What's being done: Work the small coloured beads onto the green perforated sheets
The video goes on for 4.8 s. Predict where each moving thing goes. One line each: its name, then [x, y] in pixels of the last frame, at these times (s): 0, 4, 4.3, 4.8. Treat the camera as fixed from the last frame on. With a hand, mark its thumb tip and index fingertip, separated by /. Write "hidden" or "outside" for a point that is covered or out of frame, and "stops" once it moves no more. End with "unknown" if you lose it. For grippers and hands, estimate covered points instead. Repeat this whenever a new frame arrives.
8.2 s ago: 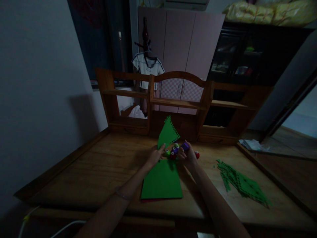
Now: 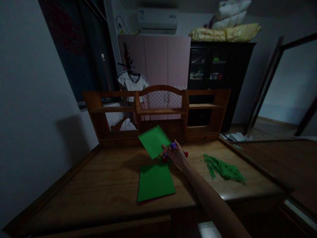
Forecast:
green perforated paper sheet: [155, 141] [161, 135] [159, 135] [152, 137]
right hand: [175, 142]/[174, 147] [178, 141]/[175, 141] [175, 140]/[173, 141] [173, 140]/[170, 142]

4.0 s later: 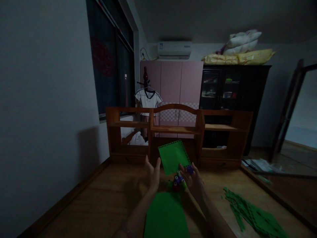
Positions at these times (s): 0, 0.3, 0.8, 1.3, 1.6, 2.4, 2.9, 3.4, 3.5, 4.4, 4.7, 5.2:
green perforated paper sheet: [174, 157] [172, 157] [165, 158] [160, 159] [164, 159] [170, 161] [170, 160] [171, 161] [171, 161] [174, 164] stops
purple craft punch: [190, 169] [187, 170] [185, 169] [177, 172] [174, 175] stops
left hand: [159, 159]/[148, 155] [163, 166]/[166, 165] [167, 171]/[169, 174] [165, 170]/[168, 176] [166, 173]/[167, 175] [168, 174]/[169, 172] [168, 173]/[170, 174] unknown
right hand: [194, 167]/[190, 166] [190, 166]/[187, 167] [188, 165]/[183, 167] [177, 175]/[176, 172] [175, 179]/[174, 175] [175, 177]/[173, 175] [174, 179]/[173, 180] [173, 178]/[173, 178] [173, 178]/[173, 178] [174, 178]/[174, 180] stops

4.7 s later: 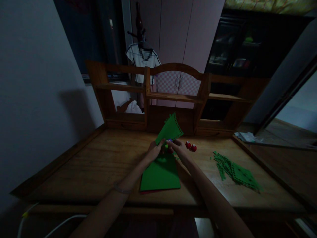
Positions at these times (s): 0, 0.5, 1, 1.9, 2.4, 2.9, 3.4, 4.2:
green perforated paper sheet: [170, 130] [171, 130] [172, 132] [165, 127] [164, 127] [159, 125] stops
purple craft punch: [170, 141] [170, 142] [170, 142] [167, 142] [167, 142] [174, 141] [180, 142] [178, 142]
left hand: [164, 140]/[165, 147] [164, 140]/[165, 149] [165, 141]/[166, 146] [163, 138]/[165, 143] [162, 137]/[164, 139] [158, 137]/[161, 146] stops
right hand: [170, 142]/[170, 145] [170, 142]/[170, 145] [170, 142]/[171, 146] [166, 144]/[167, 147] [166, 144]/[166, 147] [176, 137]/[173, 140] [180, 137]/[177, 141] [178, 137]/[176, 145]

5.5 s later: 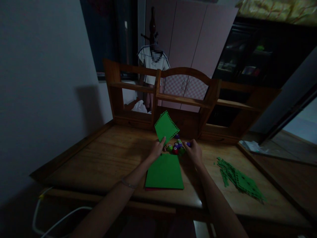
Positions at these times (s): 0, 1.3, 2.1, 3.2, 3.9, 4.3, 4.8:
right hand: [185, 143]/[188, 145] [186, 146]/[186, 144] [186, 147]/[186, 144] [187, 145]/[186, 142] [178, 146]/[178, 144] [176, 146]/[175, 143] [176, 147]/[174, 143]

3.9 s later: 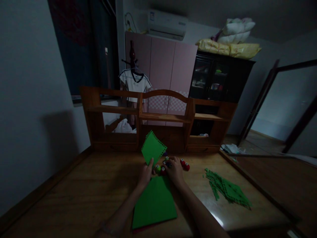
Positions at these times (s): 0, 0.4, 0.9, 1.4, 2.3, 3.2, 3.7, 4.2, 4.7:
purple craft punch: [166, 164] [164, 165] [165, 164] [164, 159] [164, 157] [163, 157] [163, 158] [161, 160] [160, 162]
left hand: [152, 159]/[154, 172] [154, 158]/[156, 171] [152, 159]/[154, 170] [152, 159]/[155, 170] [156, 161]/[157, 164] [156, 161]/[156, 159] [155, 160]/[155, 159] [155, 160]/[157, 167] [156, 160]/[156, 170]

